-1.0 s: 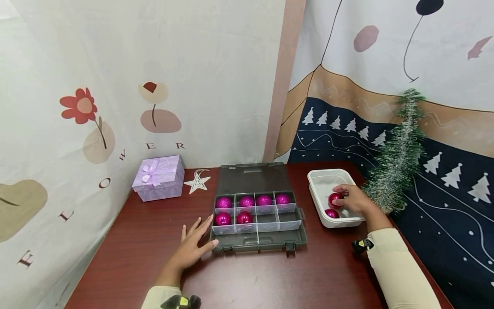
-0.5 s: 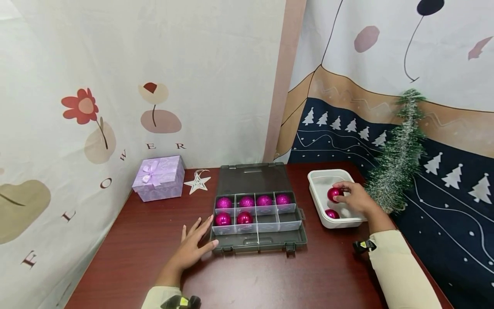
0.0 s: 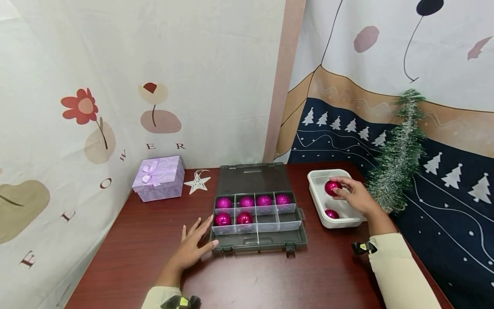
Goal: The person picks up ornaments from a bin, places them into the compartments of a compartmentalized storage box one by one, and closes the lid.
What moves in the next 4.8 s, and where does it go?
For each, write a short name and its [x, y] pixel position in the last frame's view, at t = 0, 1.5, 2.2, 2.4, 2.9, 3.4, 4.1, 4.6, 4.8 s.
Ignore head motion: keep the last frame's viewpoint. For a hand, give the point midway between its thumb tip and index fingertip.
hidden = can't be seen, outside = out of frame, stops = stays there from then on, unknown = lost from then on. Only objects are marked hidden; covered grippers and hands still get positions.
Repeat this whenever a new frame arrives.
shiny magenta ball ornament: [333, 188] [305, 185] [282, 196] [277, 200] [270, 208] [268, 213] [268, 218] stops
right hand: [326, 185] [298, 183] [274, 195] [270, 200] [263, 209] [262, 214] [261, 216] [265, 212] [271, 209]

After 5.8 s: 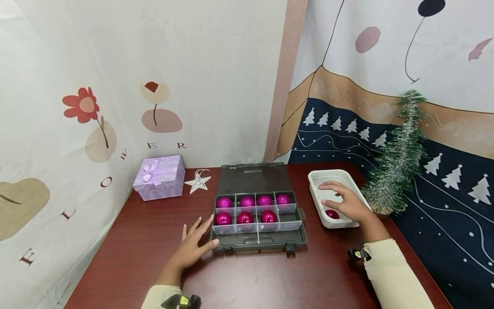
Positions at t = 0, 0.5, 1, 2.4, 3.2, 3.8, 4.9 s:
shiny magenta ball ornament: [332, 215] [332, 215] [332, 215] [332, 213] [335, 199] [335, 189] [308, 195]
right hand: [315, 195] [321, 203] [323, 211] [323, 213] [330, 197] [327, 186] [298, 195]

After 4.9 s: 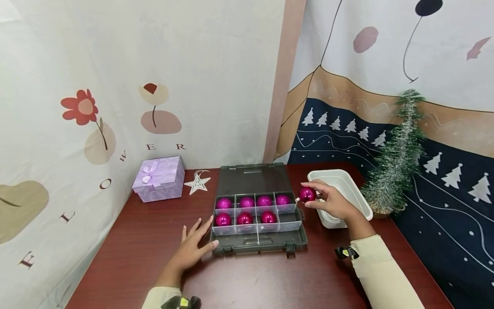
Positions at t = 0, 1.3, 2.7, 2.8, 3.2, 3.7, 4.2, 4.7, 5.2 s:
shiny magenta ball ornament: [307, 195] [286, 214] stops
left hand: [209, 230] [208, 230] [213, 202] [213, 202] [212, 199] stops
right hand: [298, 195] [279, 214] [283, 194] stops

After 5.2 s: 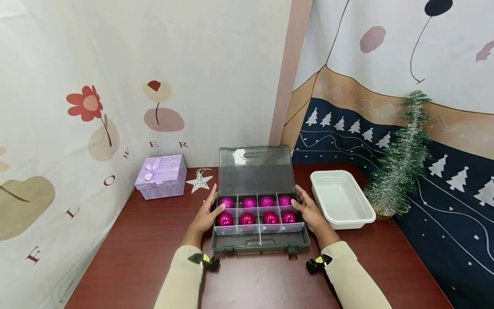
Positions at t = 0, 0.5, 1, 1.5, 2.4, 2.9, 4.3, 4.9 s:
translucent gray storage box lid: [256, 170] [256, 167] [256, 169] [257, 172] [258, 178] [258, 189] [259, 213] [259, 214]
left hand: [213, 195] [212, 195] [212, 195] [212, 193] [211, 188] [207, 198] [215, 230] [216, 233]
right hand: [288, 193] [289, 192] [288, 191] [287, 187] [289, 183] [295, 193] [294, 225] [293, 230]

